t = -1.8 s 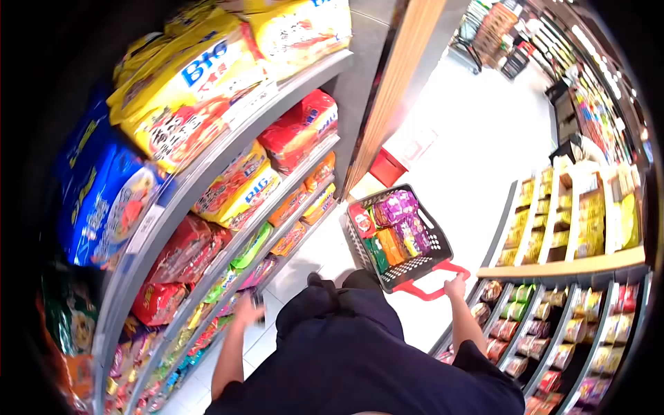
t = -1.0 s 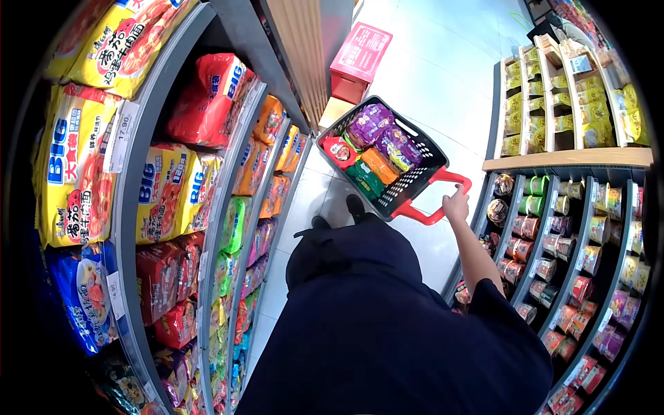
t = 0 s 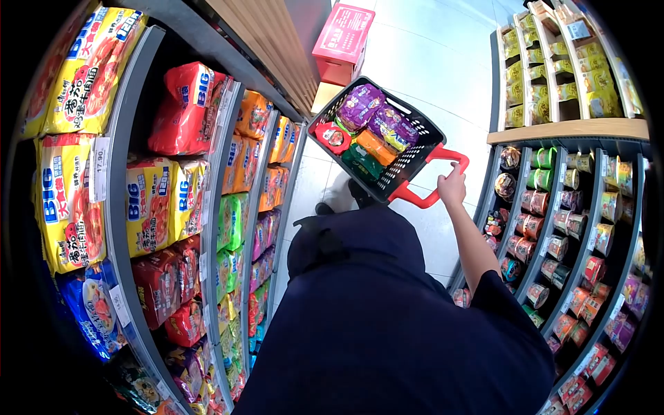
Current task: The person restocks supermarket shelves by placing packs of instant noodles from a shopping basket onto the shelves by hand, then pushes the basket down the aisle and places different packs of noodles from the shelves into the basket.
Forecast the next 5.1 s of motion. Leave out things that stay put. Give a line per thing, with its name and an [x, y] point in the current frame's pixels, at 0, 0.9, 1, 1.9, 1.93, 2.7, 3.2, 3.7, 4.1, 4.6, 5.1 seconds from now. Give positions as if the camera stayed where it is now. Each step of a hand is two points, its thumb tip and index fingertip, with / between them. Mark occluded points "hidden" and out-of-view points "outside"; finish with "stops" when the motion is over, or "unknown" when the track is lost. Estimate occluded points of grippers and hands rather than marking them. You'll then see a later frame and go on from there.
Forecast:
black shopping basket with red handle: [377, 140] [381, 138] [381, 138] [391, 140] [391, 140] [390, 144] [388, 140] [386, 154] [369, 144] [359, 151] [359, 151]
left hand: [282, 292]/[279, 287] [287, 294]/[286, 291] [287, 287]/[286, 284] [342, 181]/[345, 182] [335, 185]/[337, 185] [302, 218]/[301, 217] [310, 207]/[310, 207] [299, 217]/[298, 217] [303, 213]/[303, 214] [298, 237]/[299, 237] [325, 213]/[326, 207]
right hand: [443, 177]/[455, 164] [445, 169]/[460, 157] [451, 164]/[456, 157] [418, 193]/[422, 187] [420, 192]/[424, 187] [432, 182]/[444, 189] [425, 182]/[437, 188] [459, 191]/[458, 184] [427, 187]/[430, 183] [371, 180]/[373, 167] [371, 172]/[370, 172]

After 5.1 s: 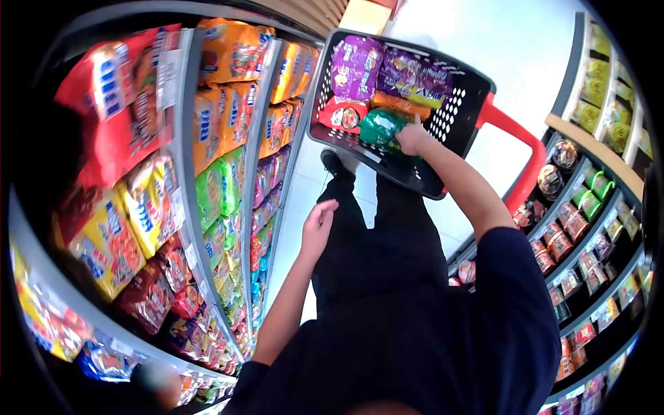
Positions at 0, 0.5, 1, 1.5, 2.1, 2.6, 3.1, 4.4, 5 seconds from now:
green noodle multipack: [384, 129] [399, 322] outside hidden outside [153, 409] [143, 393] [141, 385] hidden
left hand: [331, 212]/[334, 202] [295, 222]/[345, 179] [164, 404]/[154, 295] outside/[89, 349] [179, 403]/[169, 395] [171, 402]/[168, 408] [164, 404]/[159, 400] [192, 369]/[188, 368] [258, 219]/[264, 210]
right hand: [405, 144]/[405, 141] [507, 230]/[477, 170] outside/[466, 346] unknown

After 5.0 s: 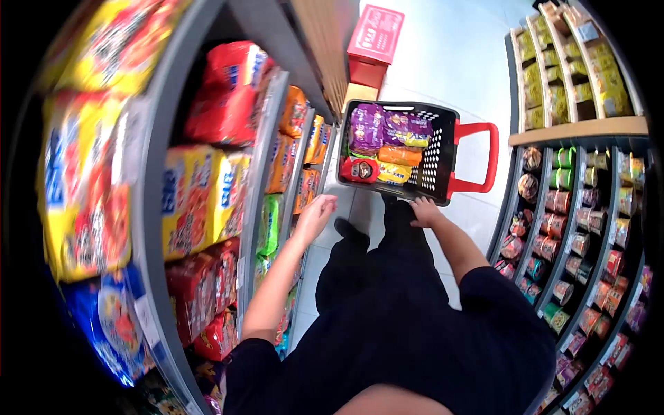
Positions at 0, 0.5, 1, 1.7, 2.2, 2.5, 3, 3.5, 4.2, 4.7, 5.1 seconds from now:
orange noodle multipack: [399, 156] [399, 156] [399, 156] [399, 156] [399, 156] [399, 156] [399, 156] [399, 156] [399, 156] [398, 146] [404, 125]
purple and yellow noodle multipack: [407, 129] [407, 129] [408, 131] [407, 139] [407, 132] [405, 151] [386, 170] [362, 171] [368, 181] [385, 174] [402, 173]
left hand: [331, 202]/[334, 197] [391, 141]/[391, 136] [399, 136]/[405, 119] [394, 162]/[393, 160] [391, 134]/[383, 140] [394, 147]/[387, 152] [372, 176]/[363, 173] [352, 186]/[344, 181] [360, 172]/[358, 157] [380, 185]/[384, 173] [386, 183]/[385, 175]
right hand: [412, 225]/[413, 203] [417, 200]/[416, 195] [418, 200]/[418, 196] [413, 196]/[416, 186] [420, 139]/[433, 135] [415, 165]/[423, 159] [400, 190]/[408, 176] [388, 186]/[393, 175] [400, 162]/[397, 163] [409, 149]/[409, 147] [416, 118]/[419, 118]

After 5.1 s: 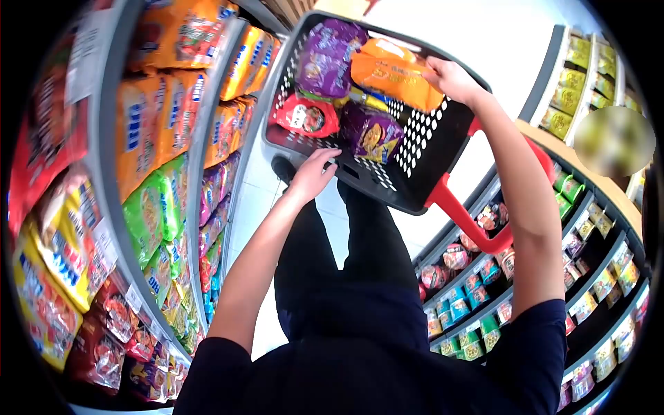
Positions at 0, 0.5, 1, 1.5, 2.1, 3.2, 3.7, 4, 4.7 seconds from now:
black shopping basket with red handle: [379, 114] [379, 114] [379, 114] [379, 114] [379, 114] [376, 107] [373, 98] [375, 101] [372, 105]
orange noodle multipack: [397, 75] outside outside outside outside hidden hidden hidden hidden
left hand: [335, 167]/[338, 151] [159, 324]/[174, 238] [201, 411]/[188, 387] outside outside [201, 367]/[196, 363] [221, 346]/[216, 328] [259, 292]/[261, 276] [370, 126]/[372, 107]

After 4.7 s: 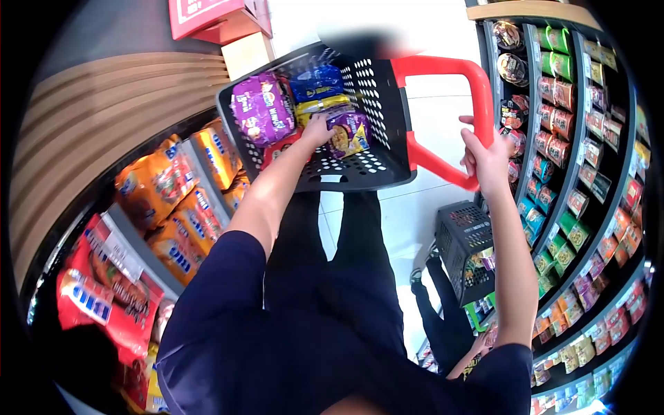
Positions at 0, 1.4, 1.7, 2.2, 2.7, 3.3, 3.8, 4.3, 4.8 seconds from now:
black shopping basket with red handle: [320, 119] [321, 121] [322, 126] [319, 126] [320, 126] [334, 120] [323, 123] [305, 107] [305, 107]
purple and yellow noodle multipack: [347, 134] [283, 200] [274, 195] [280, 167] [274, 168] stops
yellow BIG noodle multipack: [323, 107] [323, 107] [323, 107] [323, 107] [323, 107] [325, 114] [332, 121] [387, 378] [284, 403]
left hand: [335, 132]/[326, 114] [251, 232]/[243, 218] [246, 229]/[239, 213] [261, 173]/[253, 157] [345, 145]/[351, 139] [319, 118]/[319, 116] [336, 140]/[334, 140] outside outside
right hand: [464, 132]/[461, 123] [460, 138]/[457, 128] [461, 139]/[458, 130] [460, 139]/[458, 130] [460, 141]/[460, 130] [458, 139]/[462, 127] [457, 139]/[457, 127] [428, 225]/[386, 198] [266, 375]/[255, 358]

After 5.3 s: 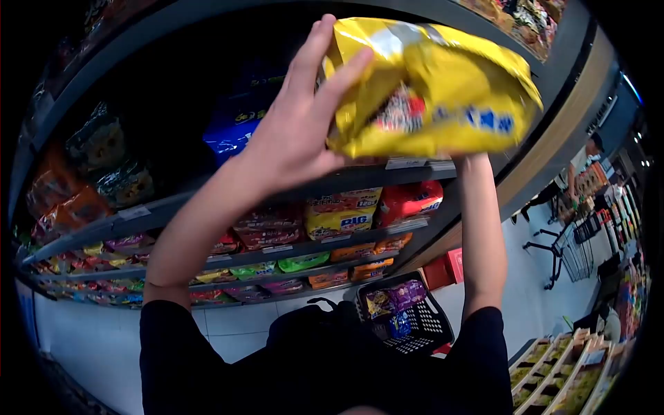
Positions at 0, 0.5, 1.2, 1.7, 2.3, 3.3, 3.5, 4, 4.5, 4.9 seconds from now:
black shopping basket with red handle: [405, 314] [405, 314] [405, 314] [406, 322] [402, 326] [386, 332] stops
yellow BIG noodle multipack: [427, 91] [397, 68] [372, 78] [393, 65] stops
blue noodle multipack: [399, 325] [399, 325] [399, 325] [399, 325] [399, 325] [420, 330] [421, 316] [346, 284] [269, 240] [239, 88]
left hand: [360, 142]/[375, 57] [362, 46]/[351, 31] [353, 43]/[339, 39] [378, 288]/[383, 284] [391, 286]/[380, 277] [386, 290]/[384, 291] [396, 291]/[396, 284] [312, 274]/[333, 274] [224, 287]/[231, 248] [213, 149]/[183, 113]
right hand: [467, 87]/[438, 80] [463, 76]/[436, 74] [437, 88]/[441, 82] [389, 343]/[387, 341] [399, 331]/[400, 331] [414, 331]/[409, 336] [425, 329]/[423, 335] [405, 275]/[399, 279] [294, 287]/[319, 254] [279, 109]/[301, 81]

